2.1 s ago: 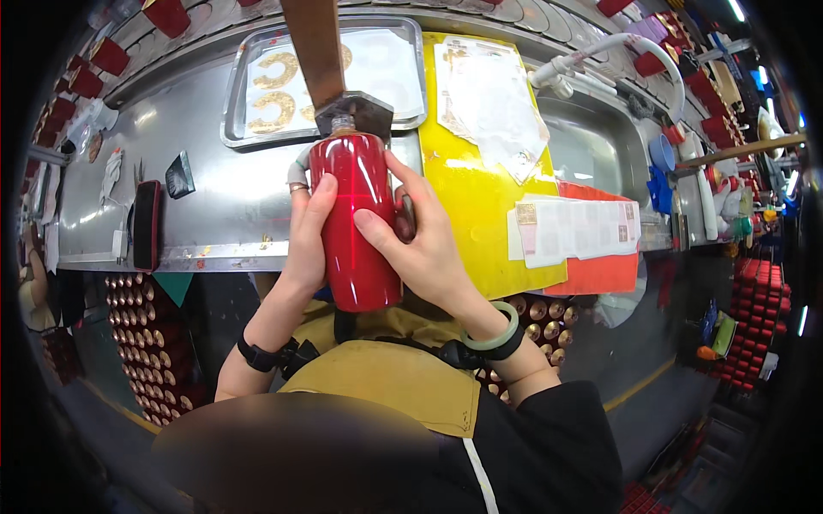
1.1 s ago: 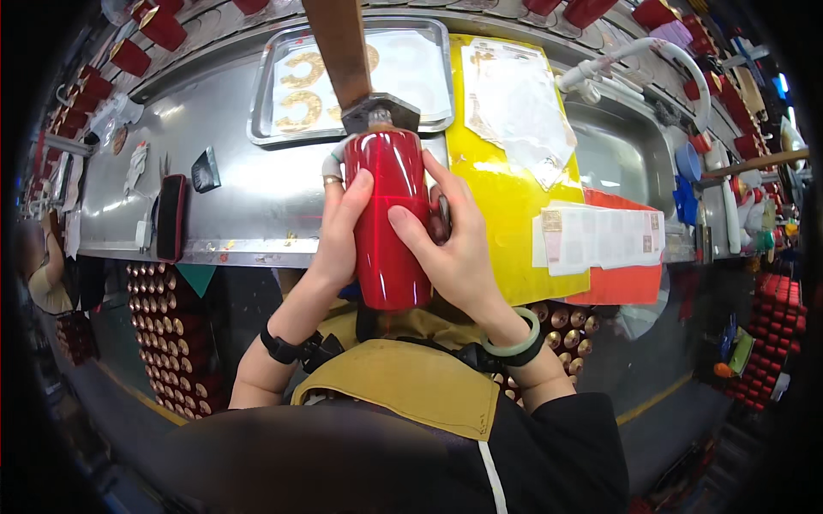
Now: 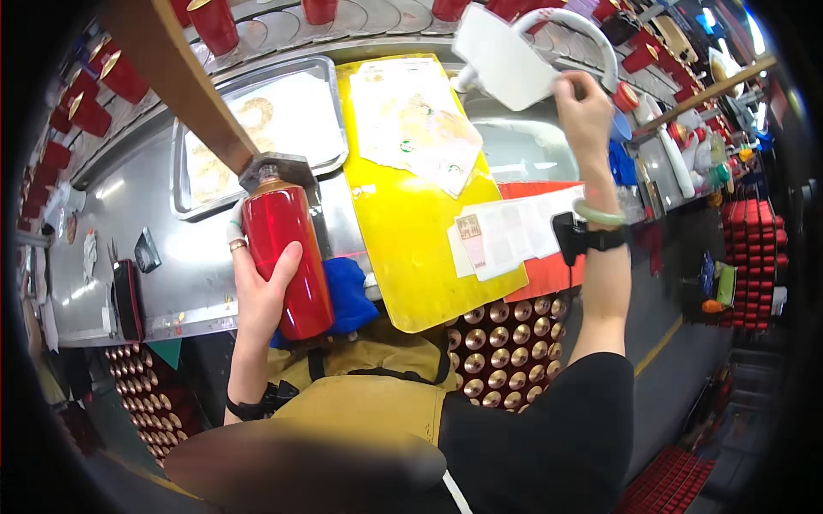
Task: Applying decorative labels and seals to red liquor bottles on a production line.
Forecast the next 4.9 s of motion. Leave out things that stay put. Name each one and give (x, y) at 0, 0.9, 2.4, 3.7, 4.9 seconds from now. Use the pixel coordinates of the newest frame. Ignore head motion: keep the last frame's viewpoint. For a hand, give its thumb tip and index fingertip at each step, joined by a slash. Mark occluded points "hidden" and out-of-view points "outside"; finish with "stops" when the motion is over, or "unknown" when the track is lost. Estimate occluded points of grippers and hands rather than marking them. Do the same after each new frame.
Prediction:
red liquor bottle: (288, 261) (275, 262) (273, 271) (283, 254) (291, 257)
white cover paper sheet: (504, 58) hidden (567, 122) hidden hidden
left hand: (294, 245)/(257, 209) (269, 247)/(243, 219) (262, 262)/(229, 231) (292, 238)/(254, 203) (306, 246)/(256, 204)
right hand: (560, 83)/(560, 83) (624, 197)/(631, 187) (595, 121)/(601, 116) (570, 176)/(571, 170) (418, 159)/(427, 149)

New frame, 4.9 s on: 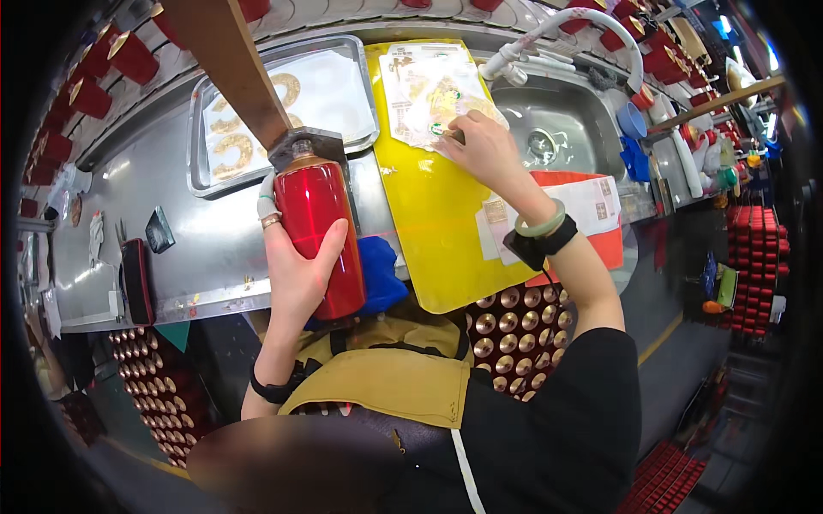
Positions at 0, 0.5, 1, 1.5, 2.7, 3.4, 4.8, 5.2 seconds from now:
gold character decal label: (453, 107) (453, 107) (453, 107) (453, 107) (465, 122) (467, 111) (521, 122) (521, 120)
right hand: (446, 142)/(456, 133) (441, 154)/(437, 141) (451, 156)/(442, 146) (448, 155)/(448, 148) (453, 105)/(468, 92) (478, 82)/(478, 76) (519, 135)/(523, 128) (523, 138)/(531, 145)

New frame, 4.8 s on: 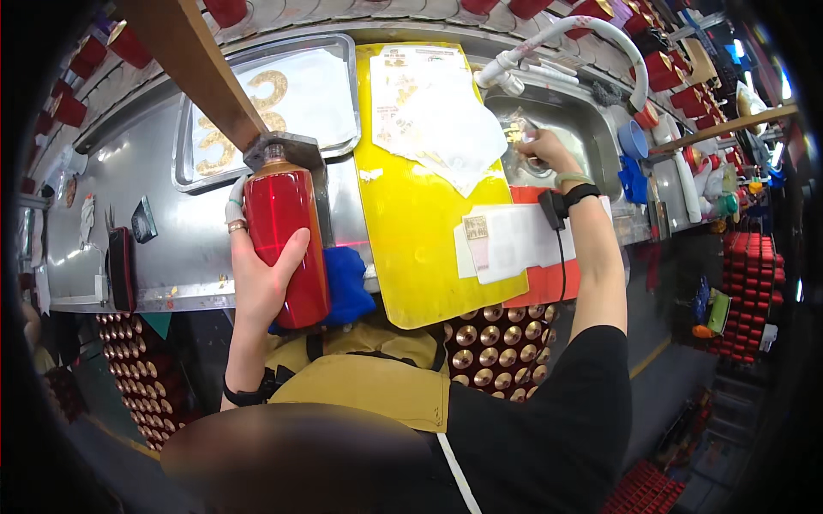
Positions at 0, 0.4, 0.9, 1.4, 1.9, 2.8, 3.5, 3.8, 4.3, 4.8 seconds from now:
red liquor bottle: (287, 244) (286, 245) (284, 244) (284, 245) (286, 244) (286, 244) (277, 266) (277, 266) (282, 248) (250, 255)
dark scraper card: hidden hidden hidden hidden hidden (570, 127) (415, 166) (383, 169) (460, 214) (479, 227)
gold character decal label: (517, 134) (517, 131) (527, 144) (590, 133) (514, 128) (542, 101) (335, 129) (307, 191) (383, 183) (396, 191)
left hand: (302, 232)/(257, 185) (297, 234)/(255, 188) (297, 236)/(253, 186) (297, 234)/(254, 186) (298, 235)/(251, 186) (303, 232)/(259, 184) (294, 163)/(264, 104) (295, 184)/(289, 118) (312, 305)/(243, 223) (262, 309)/(220, 225)
right hand: (514, 147)/(519, 139) (518, 150)/(525, 157) (525, 155)/(535, 159) (595, 133)/(608, 136) (512, 113)/(521, 128) (548, 98)/(546, 104) (379, 118)/(402, 81) (331, 188)/(335, 105) (409, 187)/(405, 182) (421, 189)/(428, 183)

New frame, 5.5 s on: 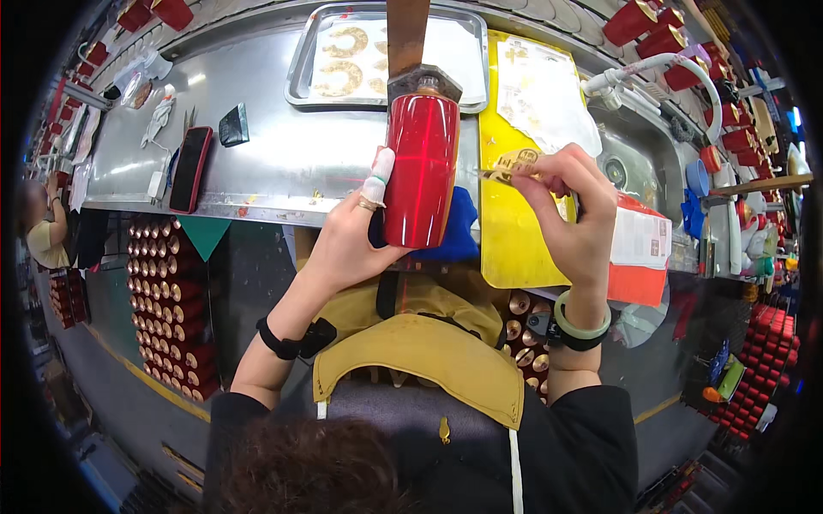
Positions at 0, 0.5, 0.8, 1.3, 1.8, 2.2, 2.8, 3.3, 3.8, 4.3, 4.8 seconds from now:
dark scraper card: (533, 148) (480, 123) (504, 124) (483, 145) (484, 148) (482, 149) (482, 149) (481, 151) (484, 147) (481, 139) (482, 140)
gold character decal label: (514, 166) (423, 164) (423, 163) (422, 174) (424, 172) (423, 173) (422, 172) (422, 174) (424, 169) (423, 163) (423, 163)
left hand: (414, 242)/(388, 148) (418, 200)/(392, 144) (429, 202)/(390, 141) (435, 221)/(395, 150) (432, 213)/(394, 142) (433, 216)/(395, 144) (433, 215)/(393, 145) (432, 215)/(393, 145) (406, 184)/(388, 141) (427, 215)/(389, 146) (426, 217)/(389, 145)
right hand: (517, 181)/(527, 173) (428, 126)/(428, 119) (452, 111)/(467, 91) (435, 132)/(452, 107) (434, 135)/(451, 109) (432, 136)/(450, 110) (433, 139)/(448, 110) (433, 140)/(448, 111) (430, 138)/(455, 105) stops

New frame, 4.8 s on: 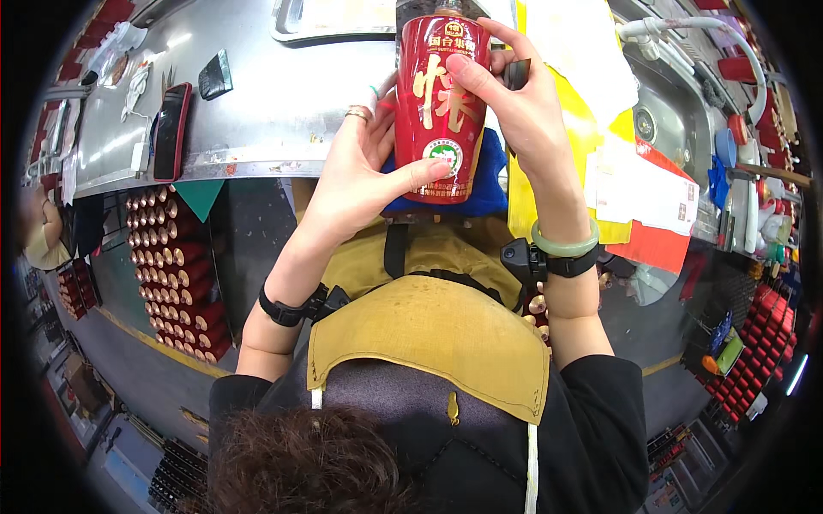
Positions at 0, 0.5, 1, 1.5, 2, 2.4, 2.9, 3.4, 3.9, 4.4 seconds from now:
dark scraper card: (516, 75) (518, 79) (515, 92) (506, 85) (486, 80) (524, 41) (497, 66) (485, 206) (467, 241) (464, 241)
gold character decal label: (442, 99) (444, 99) (444, 113) (448, 119) (448, 120) (448, 120) (446, 114) (446, 97) (445, 93) hidden
left hand: (448, 166)/(399, 78) (450, 169)/(396, 82) (448, 178)/(398, 84) (448, 184)/(395, 89) unknown
right hand: (448, 66)/(477, 27) (455, 64)/(478, 31) (450, 81)/(481, 40) (483, 81)/(501, 35) (488, 65)/(488, 39) (531, 37)/(528, 11) (516, 77)/(495, 31) (489, 188)/(492, 154) (469, 224)/(470, 200) (464, 226)/(466, 201)

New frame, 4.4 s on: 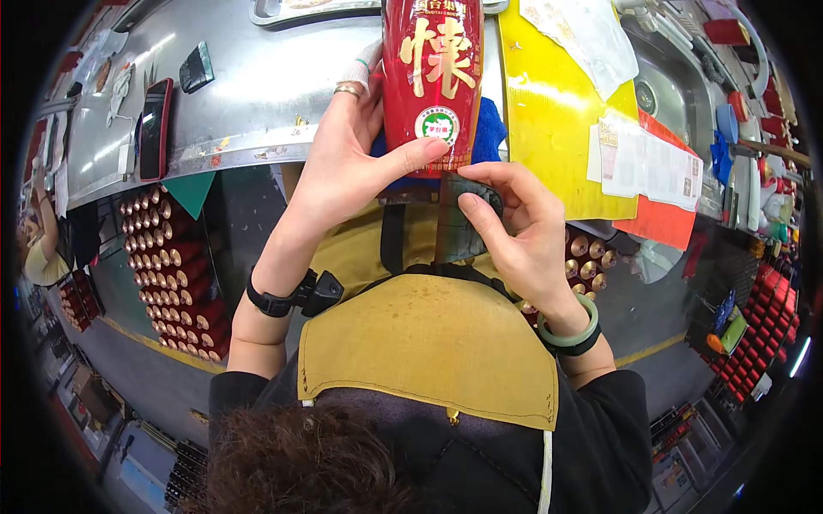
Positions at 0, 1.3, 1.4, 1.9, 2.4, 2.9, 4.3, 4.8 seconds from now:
dark scraper card: (465, 218) (507, 73) (507, 71) (509, 67) (509, 65) (510, 63) (512, 73) (500, 138)
right hand: (465, 203)/(466, 176) (439, 59)/(478, 56) (441, 57)/(477, 55) (440, 55)/(476, 52) (441, 56)/(476, 50) (442, 52)/(477, 47) (444, 67)/(482, 59) (485, 46)/(487, 46)

